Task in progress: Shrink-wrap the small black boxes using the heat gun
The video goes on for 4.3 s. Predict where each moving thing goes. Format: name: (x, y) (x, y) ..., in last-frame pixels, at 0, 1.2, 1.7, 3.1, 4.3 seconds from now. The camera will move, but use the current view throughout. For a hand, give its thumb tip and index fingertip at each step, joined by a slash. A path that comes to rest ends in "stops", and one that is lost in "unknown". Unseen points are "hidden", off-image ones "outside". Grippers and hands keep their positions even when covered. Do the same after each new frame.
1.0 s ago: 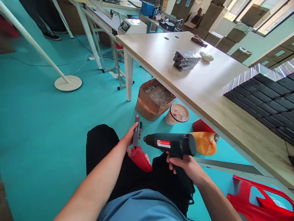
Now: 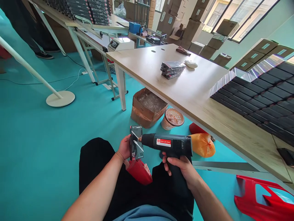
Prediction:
black heat gun: (171, 144) (160, 156) (173, 140) (168, 153) (178, 141)
small black cable box in plastic film: (136, 142) hidden (135, 139) (130, 135) (135, 144)
right hand: (166, 156)/(163, 154) (159, 171)/(160, 173) (165, 157)/(165, 157) (158, 172)/(158, 173) (177, 150)/(172, 148)

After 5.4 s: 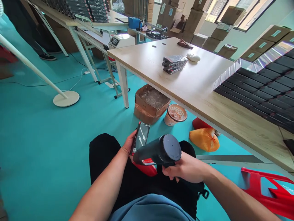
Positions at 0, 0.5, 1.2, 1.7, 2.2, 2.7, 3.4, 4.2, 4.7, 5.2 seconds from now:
black heat gun: (158, 152) (162, 133) (166, 136) (171, 141) (164, 139) (169, 140) (176, 138) (176, 142) (171, 125) (163, 150)
small black cable box in plastic film: (141, 138) (139, 139) (138, 137) (131, 134) (128, 133) (129, 132) (130, 132) (135, 135) (138, 141) (136, 139)
left hand: (137, 130)/(143, 133) (135, 130)/(142, 133) (134, 130)/(142, 133) (127, 128)/(131, 129) (125, 128)/(128, 129) (123, 129)/(128, 129) (128, 131)/(131, 128) (132, 136)/(133, 133) (136, 139)/(137, 137) (135, 135)/(135, 134)
right hand: (162, 166)/(165, 167) (163, 156)/(164, 156) (169, 154)/(169, 152) (166, 159)/(165, 158) (161, 155)/(163, 161) (163, 154)/(162, 152) (172, 150)/(168, 148) (170, 155)/(168, 154) (168, 137)/(166, 136) (166, 167)/(166, 165)

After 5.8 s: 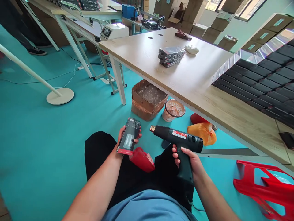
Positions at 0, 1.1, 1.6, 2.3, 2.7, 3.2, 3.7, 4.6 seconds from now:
black heat gun: (180, 139) (162, 137) (168, 126) (156, 133) (163, 130) (171, 120) (168, 125) (163, 142)
small black cable box in plastic film: (129, 136) (132, 138) (135, 136) (134, 138) (134, 136) (136, 136) (134, 135) (128, 132)
left hand: (127, 125)/(139, 126) (133, 128)/(139, 132) (129, 127)/(137, 130) (130, 127)/(136, 129) (130, 127)/(138, 129) (130, 128)/(139, 129) (129, 127)/(139, 128) (121, 126)/(126, 126)
right hand: (180, 148)/(174, 146) (162, 151)/(161, 150) (159, 142)/(159, 140) (155, 148)/(154, 146) (163, 146)/(163, 143) (162, 133)/(162, 131) (165, 141)/(165, 139) (161, 156)/(159, 155)

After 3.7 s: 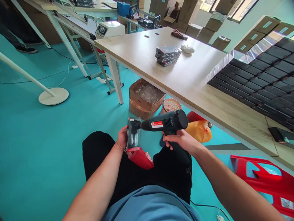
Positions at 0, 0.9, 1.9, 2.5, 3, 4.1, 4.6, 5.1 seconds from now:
black heat gun: (167, 123) (162, 139) (170, 134) (172, 140) (170, 142) (172, 133) (165, 132) (180, 130)
small black cable box in plastic film: (134, 134) (127, 131) (127, 130) (129, 131) (130, 132) (135, 131) (134, 132) (138, 129)
left hand: (128, 125)/(138, 127) (120, 126)/(125, 125) (123, 127)/(127, 124) (125, 130)/(126, 127) (127, 130)/(129, 128) (134, 134)/(137, 129) (135, 134)/(137, 130) (134, 132)/(136, 127)
right hand: (165, 139)/(164, 136) (161, 153)/(159, 152) (167, 144)/(163, 143) (169, 154)/(166, 152) (166, 156)/(164, 154) (171, 146)/(168, 144) (159, 147)/(160, 147) (180, 140)/(176, 139)

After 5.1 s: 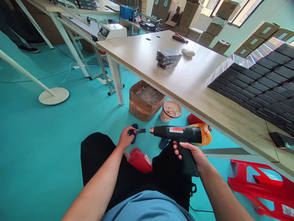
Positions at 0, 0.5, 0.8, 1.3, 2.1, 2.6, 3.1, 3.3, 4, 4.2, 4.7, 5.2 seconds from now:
black heat gun: (179, 134) (167, 134) (162, 132) (170, 132) (163, 133) (172, 128) (168, 126) (162, 129) (169, 150) (171, 134) (168, 127) (159, 125)
small black cable box in plastic film: (137, 131) (132, 133) (131, 133) (134, 131) (132, 132) (136, 130) (131, 136) (131, 137) (127, 137) (130, 139) stops
left hand: (133, 135)/(135, 130) (133, 136)/(136, 131) (132, 135)/(135, 131) (131, 134)/(133, 129) (132, 134)/(134, 129) (131, 134)/(133, 129) (128, 133)/(130, 130) (127, 131)/(130, 129) (120, 123)/(133, 126) (128, 127)/(137, 129) stops
right hand: (179, 143)/(175, 142) (166, 146)/(164, 145) (160, 147)/(160, 145) (168, 143)/(165, 142) (157, 148)/(157, 145) (165, 142)/(165, 139) (164, 138)/(162, 137) (158, 143)/(158, 142) (170, 166)/(166, 163) (167, 141)/(164, 141) (162, 140)/(161, 139) (157, 137)/(156, 136)

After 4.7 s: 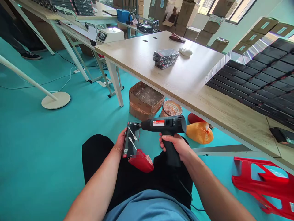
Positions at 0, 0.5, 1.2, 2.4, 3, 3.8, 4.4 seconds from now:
black heat gun: (166, 126) (157, 124) (155, 138) (165, 137) (157, 138) (167, 135) (173, 138)
small black cable box in plastic film: (131, 140) (131, 141) (132, 138) (131, 136) (122, 134) (126, 133) (128, 133)
left hand: (128, 128)/(137, 130) (129, 129)/(138, 132) (129, 128)/(136, 129) (126, 126)/(135, 126) (118, 130)/(123, 128) (121, 130)/(125, 127) (123, 132)/(127, 127)
right hand: (161, 139)/(160, 138) (155, 136)/(155, 135) (157, 150)/(159, 149) (162, 157)/(163, 155) (153, 153)/(155, 158) (160, 148)/(158, 148) (170, 150)/(168, 148)

